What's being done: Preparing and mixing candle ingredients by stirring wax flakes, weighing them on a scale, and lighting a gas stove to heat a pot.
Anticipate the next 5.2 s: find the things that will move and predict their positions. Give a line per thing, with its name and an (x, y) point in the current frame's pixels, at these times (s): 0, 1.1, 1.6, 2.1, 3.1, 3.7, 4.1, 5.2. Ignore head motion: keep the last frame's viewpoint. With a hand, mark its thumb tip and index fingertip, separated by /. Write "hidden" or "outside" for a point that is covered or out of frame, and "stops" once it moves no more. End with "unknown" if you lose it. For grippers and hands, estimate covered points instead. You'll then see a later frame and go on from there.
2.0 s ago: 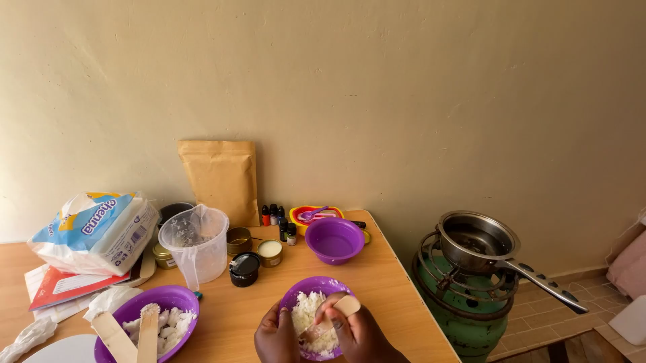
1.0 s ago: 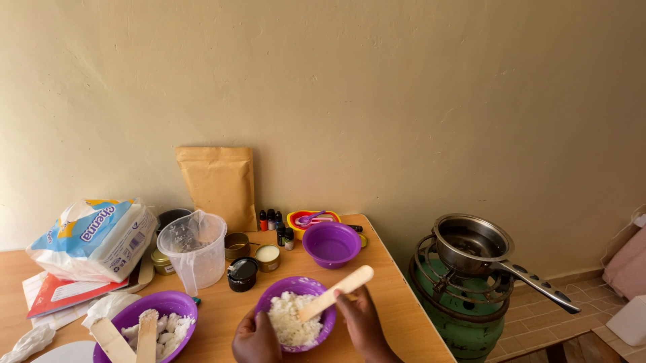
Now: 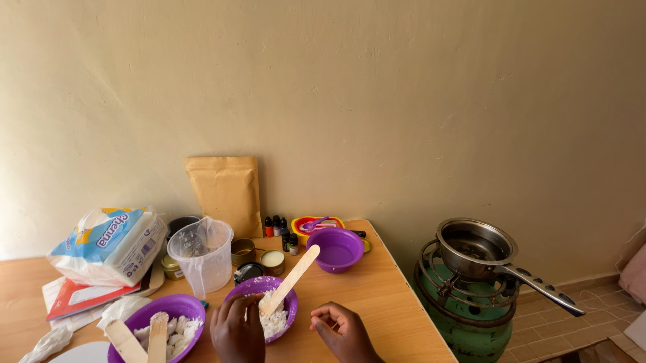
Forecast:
white digital kitchen scale: (81, 355) (81, 355) outside outside outside outside outside outside

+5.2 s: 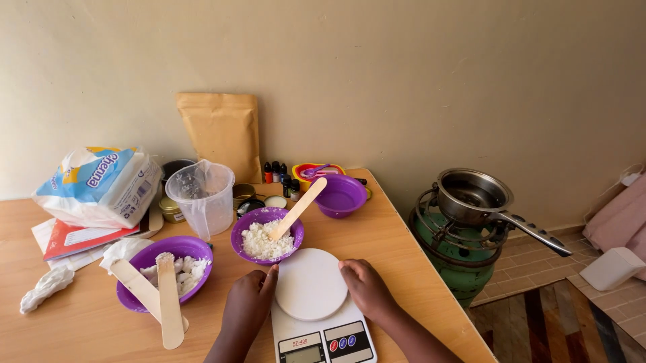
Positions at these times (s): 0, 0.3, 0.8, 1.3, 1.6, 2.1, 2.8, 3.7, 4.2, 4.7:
left hand: (275, 267)/(259, 296) (267, 269)/(255, 297) (270, 268)/(265, 297) (267, 270)/(258, 299) (271, 272)/(259, 299) (271, 272)/(263, 298) (273, 271)/(271, 296) (276, 272)/(280, 285) (278, 271)/(281, 282) (282, 274)/(285, 278)
right hand: (342, 263)/(337, 267) (345, 263)/(337, 269) (351, 260)/(341, 270) (354, 258)/(344, 268) (354, 257)/(347, 273) (354, 259)/(349, 275) (354, 260)/(349, 275) (354, 261)/(361, 279) stops

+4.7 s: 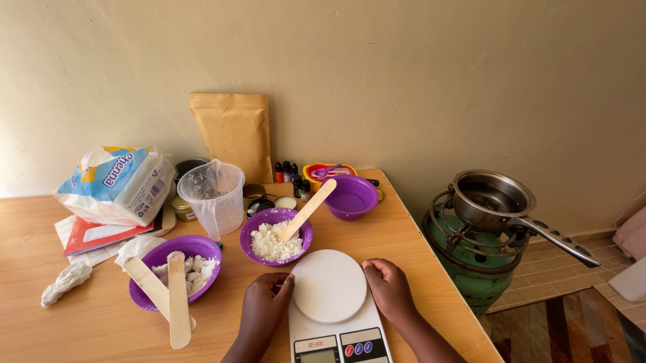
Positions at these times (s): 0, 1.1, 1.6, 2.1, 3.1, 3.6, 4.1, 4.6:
blue lighter: (220, 245) (220, 245) (216, 245) (213, 283) (302, 277) (366, 272) (379, 209) (412, 235)
left hand: (291, 277)/(294, 281) (253, 273)/(232, 255) (245, 261)/(245, 245) (253, 291)/(250, 280) (254, 314)/(262, 311) (357, 275)/(361, 261) (381, 229)/(380, 220) (412, 243)/(412, 236)
right hand: (365, 264)/(376, 283) (369, 258)/(364, 270) (368, 263)/(364, 276) (369, 263)/(364, 275) (370, 263)/(366, 277) (374, 280)/(365, 263) (375, 220)/(365, 218) (409, 250)/(402, 233)

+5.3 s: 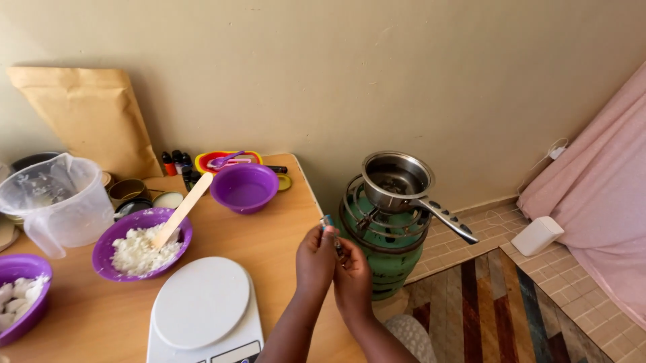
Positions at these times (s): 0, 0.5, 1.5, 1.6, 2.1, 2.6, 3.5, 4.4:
blue lighter: (329, 226) (359, 223) (355, 233) (358, 223) (358, 226) (354, 226) (367, 220) (361, 221)
left hand: (329, 229)/(337, 236) (359, 223)/(359, 227) (364, 225)/(362, 220) (363, 231)/(361, 225) (364, 233)/(363, 224) (362, 234)/(364, 224) (374, 229)/(376, 225) (372, 228)/(373, 225)
right hand: (331, 251)/(336, 237) (357, 241)/(358, 235) (345, 261)/(349, 251) (350, 248)/(349, 244) (357, 240)/(349, 239) (368, 244)/(374, 240) (362, 256)/(363, 242) (367, 257)/(366, 244)

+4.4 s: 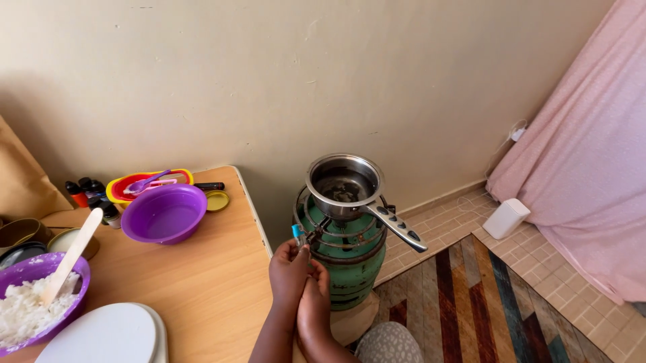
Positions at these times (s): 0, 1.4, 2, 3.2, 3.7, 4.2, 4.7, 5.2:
blue lighter: (299, 237) (295, 234) (354, 215) (221, 311) (170, 330) (351, 276) (326, 236) (331, 233)
steel saucepan: (345, 186) (345, 186) (345, 184) (212, 256) (186, 266) stops
left hand: (309, 244)/(311, 241) (298, 241)/(302, 244) (361, 201)/(372, 213) (245, 299)/(270, 304) (177, 334)/(182, 351) (351, 313)/(350, 320) (336, 240)/(335, 238) (336, 241)/(329, 236)
right hand: (308, 277)/(308, 261) (398, 236)/(395, 237) (391, 220)/(381, 223) (262, 336)/(268, 312) outside (341, 260)/(291, 285) (340, 258)/(360, 246) (340, 251)/(344, 256)

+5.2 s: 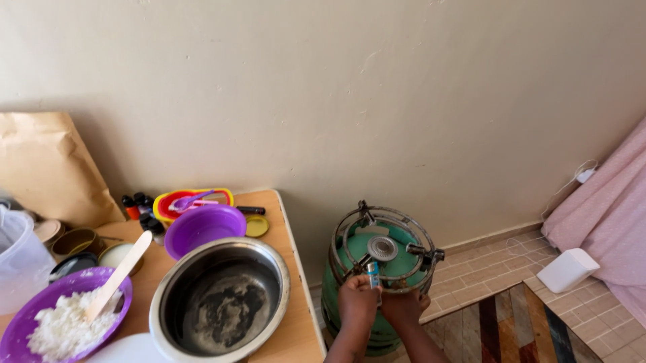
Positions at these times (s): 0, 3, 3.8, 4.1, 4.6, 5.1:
blue lighter: (373, 276) (370, 272) (397, 245) (396, 245) (395, 245) (417, 284)
right hand: (380, 295)/(384, 300) (378, 290)/(396, 281) (396, 241)/(387, 245) (385, 232)/(408, 253) (404, 247)/(405, 259) (408, 296)/(410, 279)

